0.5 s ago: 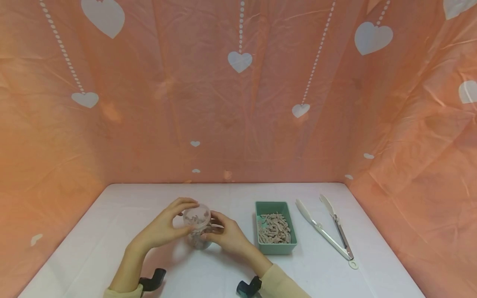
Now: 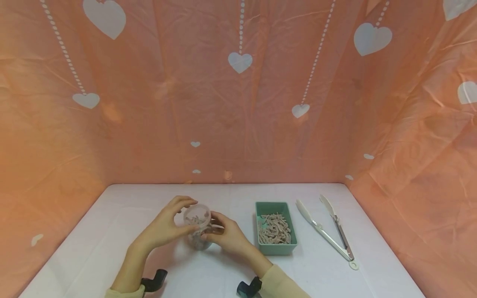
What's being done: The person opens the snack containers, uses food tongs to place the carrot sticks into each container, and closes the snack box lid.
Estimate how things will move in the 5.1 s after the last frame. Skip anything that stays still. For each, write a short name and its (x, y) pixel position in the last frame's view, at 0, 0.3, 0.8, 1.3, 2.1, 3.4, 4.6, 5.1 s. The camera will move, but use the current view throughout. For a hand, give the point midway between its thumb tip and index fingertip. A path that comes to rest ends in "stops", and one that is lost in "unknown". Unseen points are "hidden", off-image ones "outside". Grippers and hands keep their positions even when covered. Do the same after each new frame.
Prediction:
left hand: (196, 215) (196, 216) (195, 217) (195, 217) (195, 215) (194, 216) (194, 215) (187, 208)
right hand: (202, 224) (202, 224) (202, 224) (202, 224) (202, 224) (202, 223) (201, 222) (216, 208)

